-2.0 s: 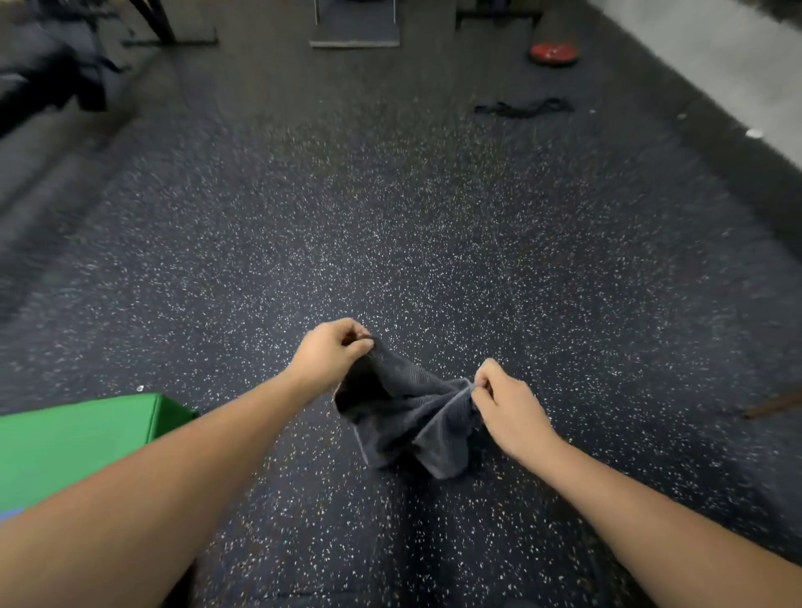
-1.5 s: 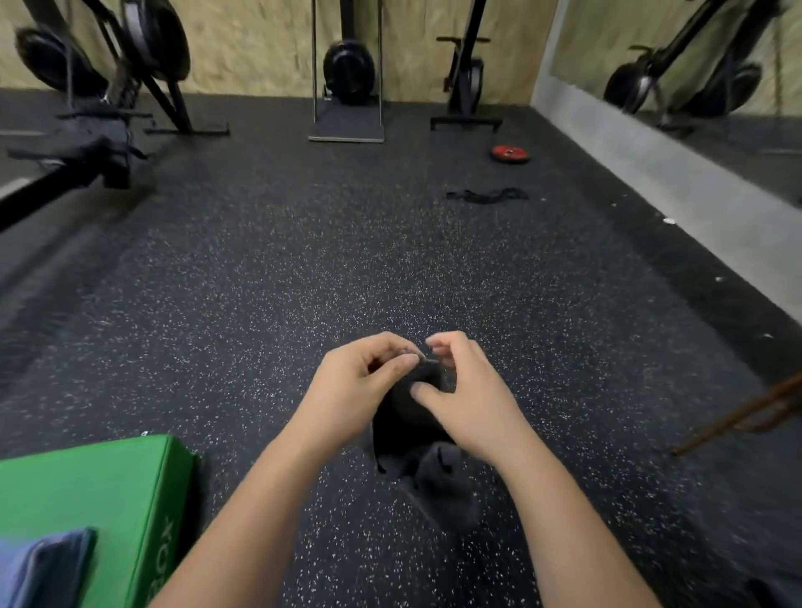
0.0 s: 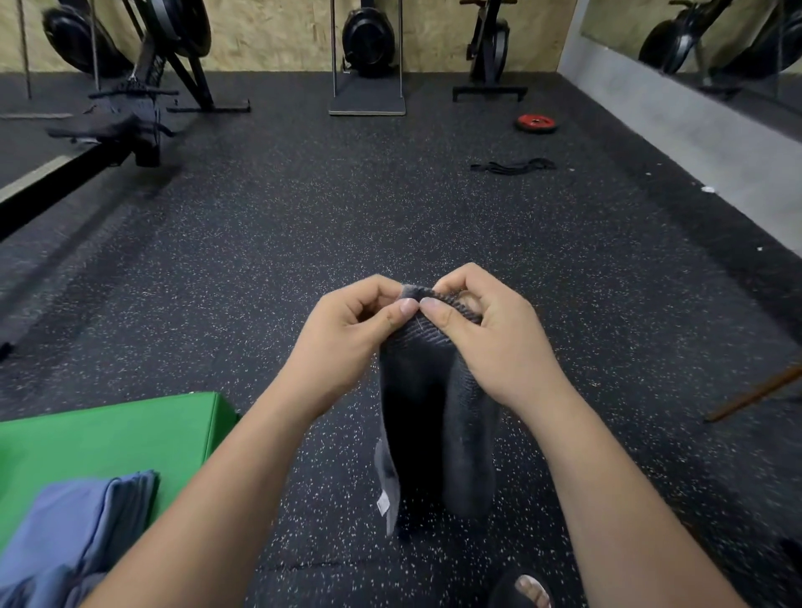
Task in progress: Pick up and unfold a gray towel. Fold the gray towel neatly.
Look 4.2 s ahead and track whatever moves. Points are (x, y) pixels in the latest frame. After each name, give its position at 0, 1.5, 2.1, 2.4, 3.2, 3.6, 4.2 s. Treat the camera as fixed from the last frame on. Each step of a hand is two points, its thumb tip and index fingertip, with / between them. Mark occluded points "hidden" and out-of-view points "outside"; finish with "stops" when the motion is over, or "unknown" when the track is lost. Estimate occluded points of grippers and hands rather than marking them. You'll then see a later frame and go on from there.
dark gray ribbed towel: (435, 420) (394, 402) (418, 398) (425, 399) (386, 380) (396, 349) (401, 413)
left hand: (409, 302)/(417, 304) (358, 285)/(354, 290) (406, 310)/(408, 304) (402, 306)/(409, 303) (352, 289)/(357, 278) (330, 268)/(331, 264) (406, 318)/(409, 309)
right hand: (426, 307)/(438, 308) (435, 325)/(418, 297) (424, 308)/(434, 310) (425, 309)/(436, 313) (451, 316)/(484, 333) (472, 279)/(474, 271) (408, 331)/(416, 318)

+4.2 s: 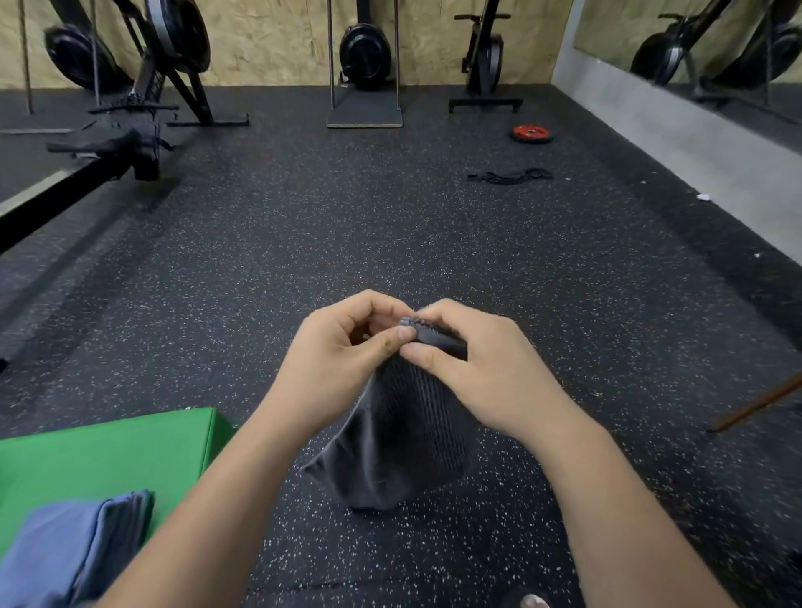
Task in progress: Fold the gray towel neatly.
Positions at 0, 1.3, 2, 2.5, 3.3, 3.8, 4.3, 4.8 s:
dark gray ribbed towel: (401, 432) (425, 376) (424, 419) (435, 401) (474, 350) (445, 362) (427, 463) (449, 425)
left hand: (405, 335)/(409, 325) (376, 363)/(371, 380) (395, 373)/(387, 348) (424, 396)/(418, 390) (358, 411)/(357, 409) (351, 357)/(352, 361) (403, 371)/(406, 374) (381, 382)/(377, 379)
right hand: (408, 348)/(416, 334) (491, 286)/(496, 281) (433, 356)/(439, 354) (454, 329)/(454, 328) (551, 284)/(549, 282) (513, 301)/(518, 308) (397, 401)/(395, 369) (438, 352)/(445, 360)

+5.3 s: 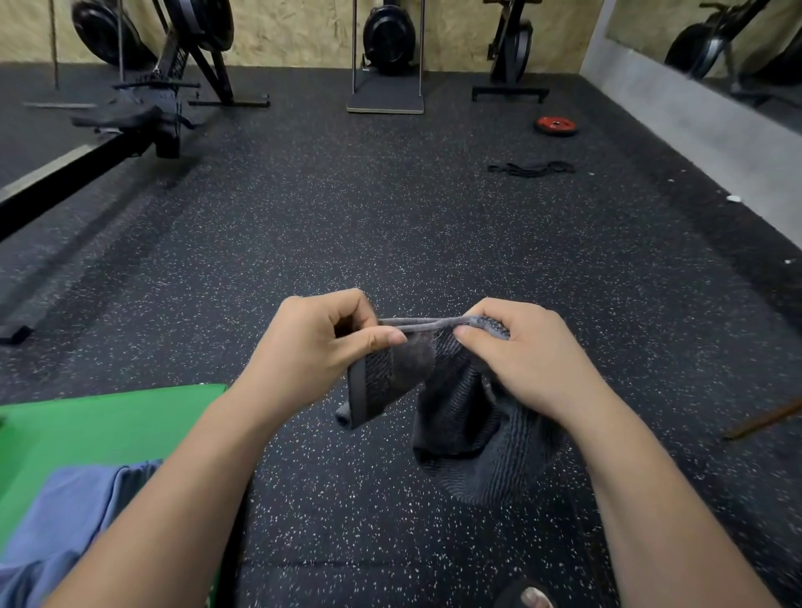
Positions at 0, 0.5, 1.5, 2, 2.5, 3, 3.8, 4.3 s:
dark gray ribbed towel: (461, 404) (466, 393) (475, 392) (428, 434) (403, 430) (393, 423) (420, 400) (447, 371)
left hand: (397, 336)/(363, 344) (398, 353)/(384, 346) (395, 352)/(369, 351) (381, 324)/(372, 325) (406, 345)/(389, 342) (411, 354)/(400, 342) (416, 361)/(414, 309) (396, 350)/(361, 356)
right hand: (462, 326)/(464, 338) (475, 312)/(475, 323) (484, 315)/(480, 325) (471, 326)/(470, 314) (414, 360)/(439, 370) (436, 361)/(414, 362) (419, 329)/(422, 330) (467, 292)/(466, 304)

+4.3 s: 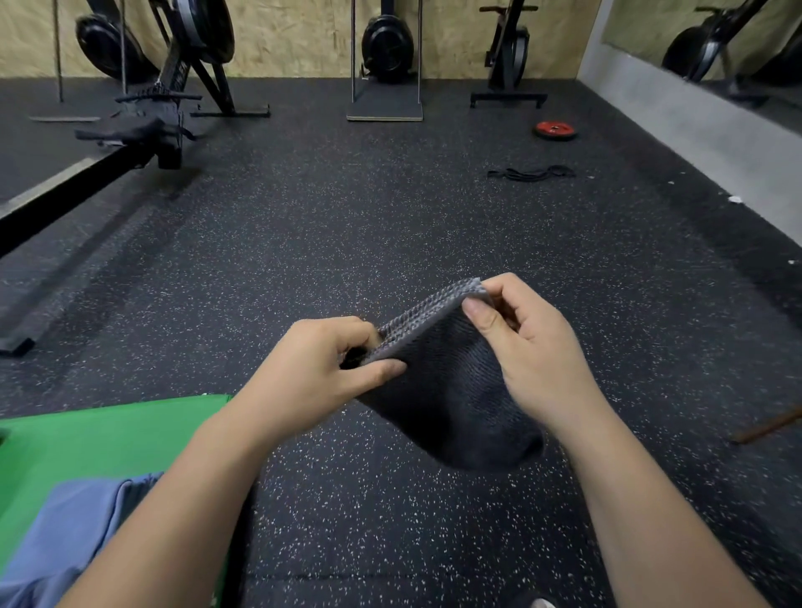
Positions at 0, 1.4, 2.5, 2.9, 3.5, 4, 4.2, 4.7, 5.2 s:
dark gray ribbed towel: (451, 382) (438, 429) (472, 347) (463, 354) (442, 354) (434, 333) (420, 344) (406, 366) (394, 413)
left hand: (400, 362)/(364, 369) (417, 415)/(415, 355) (373, 376)/(344, 384) (370, 355)/(349, 371) (346, 355)/(330, 321) (320, 331)/(308, 327) (306, 315)/(298, 320) (314, 294)/(297, 305) (392, 325)/(381, 333)
right hand: (470, 302)/(469, 314) (417, 357)/(431, 352) (555, 261)/(563, 271) (558, 265)/(569, 275) (546, 271)/(549, 280) (546, 270)/(548, 281) (551, 275)/(554, 287) (508, 296)/(524, 311) (405, 350)/(424, 353)

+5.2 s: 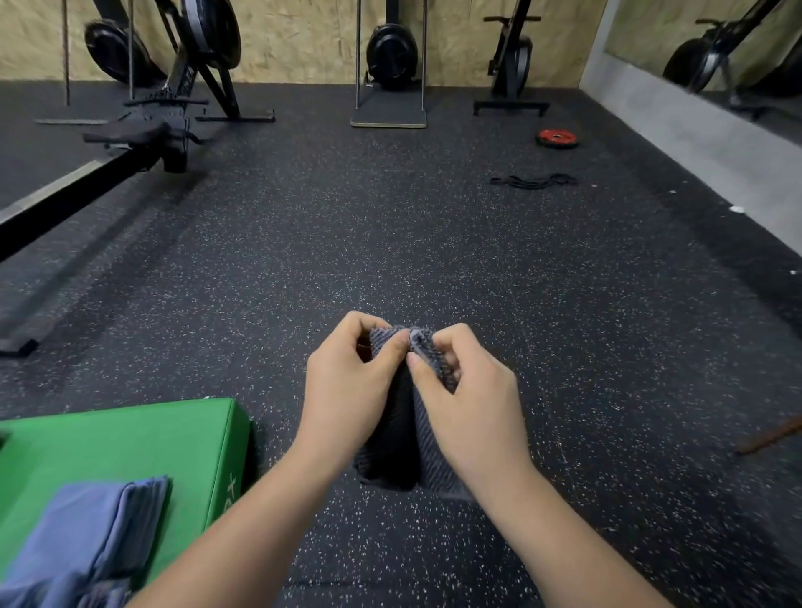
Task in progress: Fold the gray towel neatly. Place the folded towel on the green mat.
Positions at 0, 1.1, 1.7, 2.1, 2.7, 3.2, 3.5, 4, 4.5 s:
dark gray ribbed towel: (403, 420) (361, 383) (409, 404) (367, 384) outside hidden hidden hidden outside
left hand: (402, 332)/(391, 340) (335, 321)/(350, 307) (372, 340)/(388, 328) (417, 366)/(392, 357) (151, 420)/(133, 419) outside outside outside outside
right hand: (415, 357)/(434, 361) (427, 387)/(452, 380) (420, 384)/(429, 362) (394, 385)/(397, 345) (158, 448)/(152, 402) outside outside outside outside

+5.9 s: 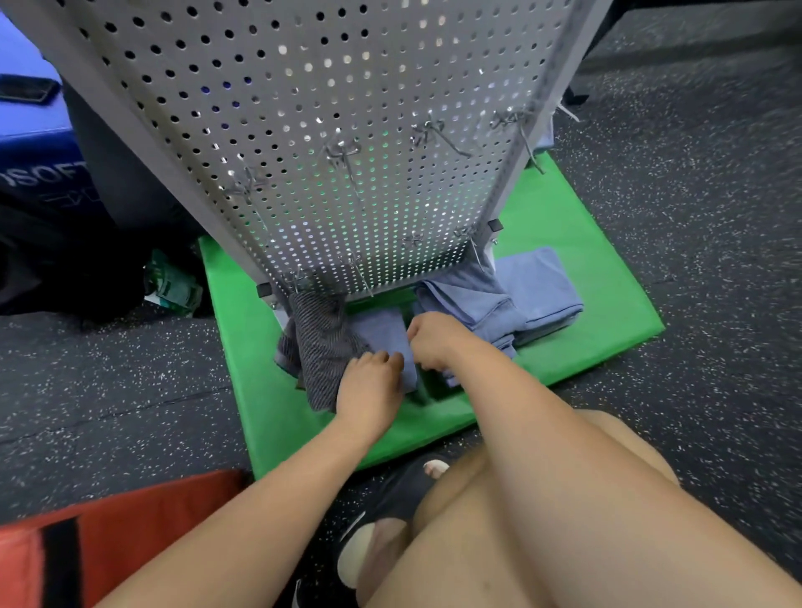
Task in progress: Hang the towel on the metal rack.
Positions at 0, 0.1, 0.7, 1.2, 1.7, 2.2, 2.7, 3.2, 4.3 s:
small blue towel: (382, 336) (382, 336) (393, 341) (443, 369) (398, 367) (373, 353) (364, 318) (373, 310) (372, 312)
left hand: (390, 393)/(390, 382) (390, 395)/(389, 370) (395, 316)/(378, 300) (433, 328)/(428, 324) (419, 356)/(406, 348) (354, 315)/(349, 315) (353, 285)/(346, 283) (354, 284)/(352, 283) (375, 391)/(383, 363)
right hand: (420, 341)/(418, 341) (423, 351)/(420, 348) (395, 354)/(406, 324) (439, 393)/(461, 358) (427, 368)/(425, 359) (395, 312)/(399, 313) (371, 296)/(381, 269) (385, 328)/(369, 288) (435, 397)/(433, 397)

